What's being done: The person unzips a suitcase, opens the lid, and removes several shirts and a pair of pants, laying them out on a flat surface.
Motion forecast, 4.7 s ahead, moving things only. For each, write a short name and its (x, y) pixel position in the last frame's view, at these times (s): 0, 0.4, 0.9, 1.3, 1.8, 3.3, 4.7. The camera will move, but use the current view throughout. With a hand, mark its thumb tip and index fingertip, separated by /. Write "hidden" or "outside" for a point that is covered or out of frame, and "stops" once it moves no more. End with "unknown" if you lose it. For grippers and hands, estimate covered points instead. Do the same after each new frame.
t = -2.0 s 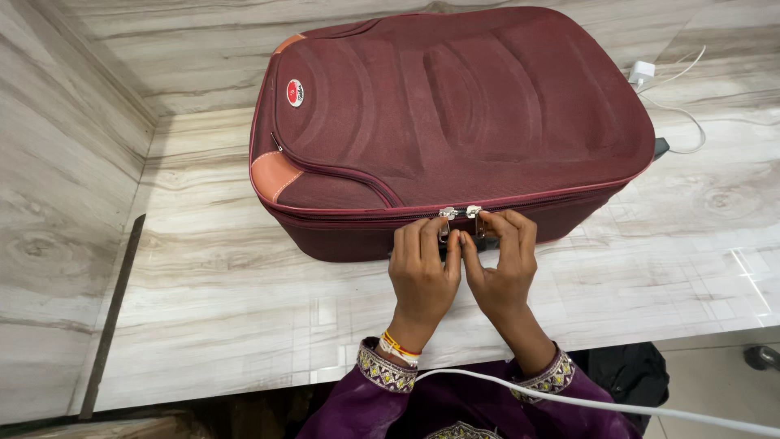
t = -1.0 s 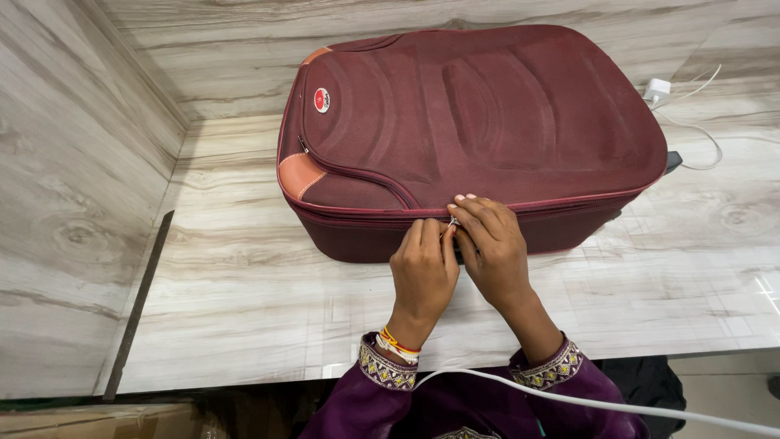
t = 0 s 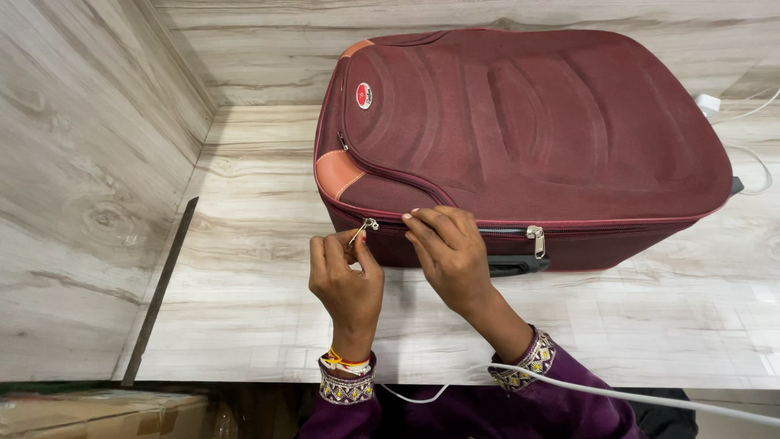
maroon suitcase: (519, 149) (519, 149) (495, 139) (501, 143) (506, 146) (499, 148) (493, 147)
left hand: (359, 232)/(357, 239) (370, 231)/(363, 239) (349, 231)/(343, 227) (362, 230)/(360, 230) (369, 226)/(360, 227) (353, 222)/(354, 227) (341, 231)/(338, 243)
right hand: (407, 234)/(405, 214) (377, 231)/(382, 196) (385, 221)/(388, 202) (393, 218)/(390, 195) (391, 222)/(395, 197) (399, 232)/(389, 218) (388, 225)/(396, 213)

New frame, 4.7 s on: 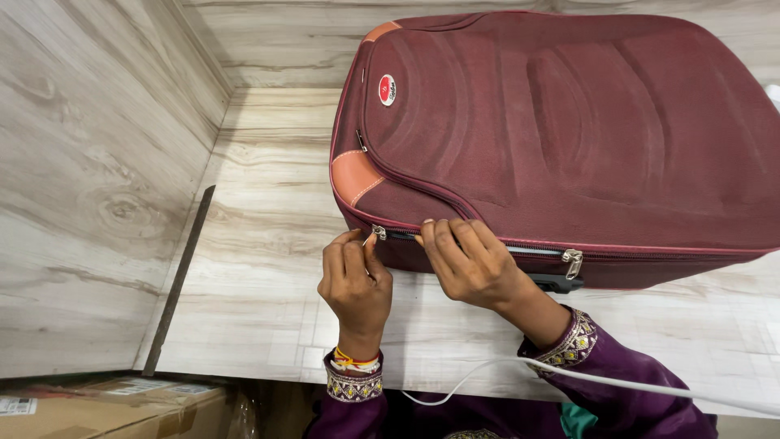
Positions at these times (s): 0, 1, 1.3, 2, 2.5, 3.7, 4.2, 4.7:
maroon suitcase: (548, 146) (545, 147) (548, 151) (538, 152) (531, 157) (555, 138) (539, 133) (542, 133)
left hand: (369, 232)/(365, 245) (368, 240)/(362, 266) (383, 246)/(372, 262) (378, 246)/(375, 248) (351, 222)/(349, 221) (364, 231)/(362, 244) (358, 228)/(353, 241) (723, 258)/(719, 224)
right hand: (422, 229)/(432, 217) (425, 237)/(433, 224) (427, 241)/(435, 224) (357, 217)/(367, 216) (395, 221)/(405, 206) (581, 261)/(584, 266) outside outside

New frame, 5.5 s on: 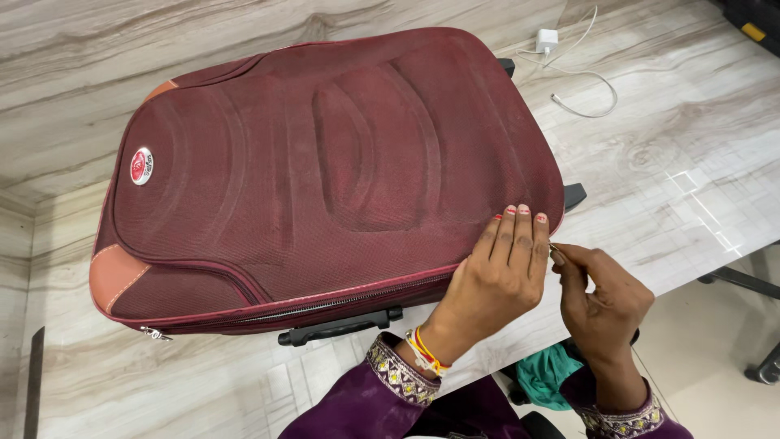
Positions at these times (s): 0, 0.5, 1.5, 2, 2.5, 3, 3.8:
maroon suitcase: (331, 183) (333, 182) (357, 183) (340, 216) (303, 241) (305, 240) (283, 234)
left hand: (533, 250)/(536, 214) (528, 253)/(528, 221) (547, 245)/(543, 221) (265, 336)/(262, 327) (270, 354)/(262, 343) (268, 358)/(260, 340) (297, 360)/(292, 335)
right hand: (561, 249)/(559, 245) (563, 148)/(565, 150) (477, 31)/(471, 32) (291, 255)/(270, 233) (185, 351)/(178, 337) (198, 351)/(193, 339) (179, 368)/(149, 369)

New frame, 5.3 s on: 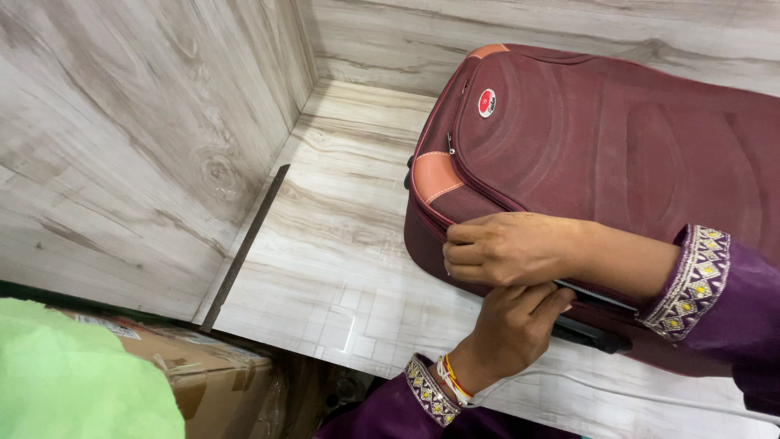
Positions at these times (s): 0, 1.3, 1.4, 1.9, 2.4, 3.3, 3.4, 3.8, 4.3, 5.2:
maroon suitcase: (600, 207) (592, 201) (593, 197) (588, 205) (586, 210) (584, 207) (583, 207) (580, 211) (576, 196) (560, 191)
left hand: (562, 305)/(571, 292) (487, 274)/(480, 252) (487, 275)/(476, 260) (483, 281)/(474, 269) (486, 284)/(493, 272) (499, 293)/(508, 275) (495, 291)/(503, 276) (506, 298)/(510, 282) (483, 268)/(493, 247) (509, 299)/(513, 293)
right hand: (480, 286)/(468, 266) (505, 267)/(484, 223) (505, 258)/(488, 221) (491, 269)/(479, 244) (435, 264)/(410, 228) (454, 263)/(451, 249) (465, 268)/(455, 250) (464, 261)/(451, 243) (447, 228)/(427, 210) (407, 234)/(400, 221)

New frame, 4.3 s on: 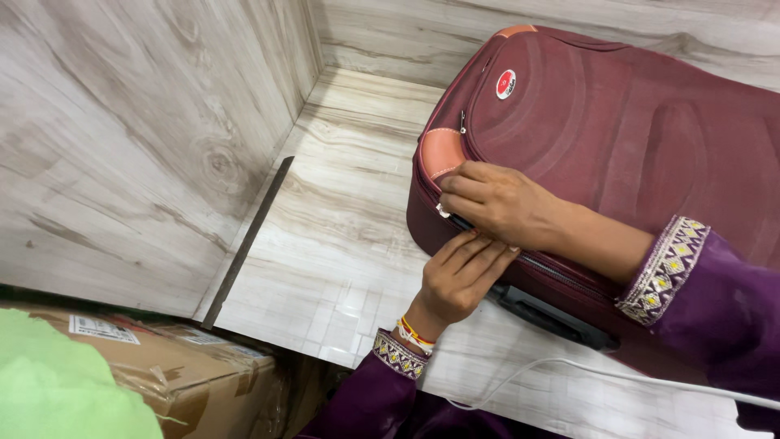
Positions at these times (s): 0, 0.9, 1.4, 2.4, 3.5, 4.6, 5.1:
maroon suitcase: (603, 198) (576, 180) (582, 191) (623, 158) outside (680, 166) (689, 208)
left hand: (498, 267)/(510, 246) (524, 300)/(529, 294) (544, 312)/(532, 289) (536, 302)/(517, 285) (413, 102)/(421, 92) (511, 76)/(523, 41) (503, 130)/(501, 98)
right hand: (463, 223)/(445, 204) (421, 227)/(415, 213) (407, 211)/(408, 205) (529, 36)/(549, 29) outside (751, 124)/(767, 93) (773, 170)/(769, 152)

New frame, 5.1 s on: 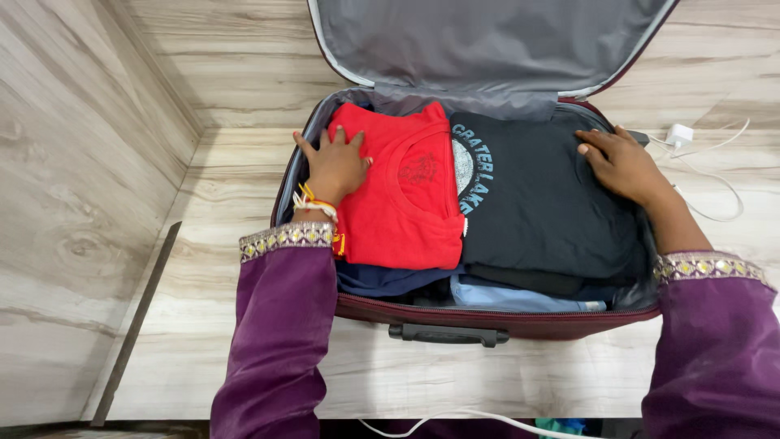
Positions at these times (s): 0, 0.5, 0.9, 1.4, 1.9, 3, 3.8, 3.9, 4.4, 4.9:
maroon suitcase: (469, 195) (469, 195) (469, 195) (469, 195) (480, 185) (434, 207) (247, 243) (238, 245) (204, 254) (204, 259)
left hand: (370, 161)/(362, 135) (393, 276)/(379, 196) (372, 272)/(376, 203) (381, 267)/(369, 205) (346, 82)/(313, 67) (254, 102)/(247, 99) outside outside outside outside
right hand: (582, 149)/(579, 135) (545, 300)/(541, 232) (576, 269)/(531, 226) (582, 281)/(577, 246) (468, 292)/(485, 286) (498, 303)/(517, 306) (413, 178)/(417, 192) (405, 175)/(412, 188) (406, 172)/(411, 186) (432, 166)/(432, 196)

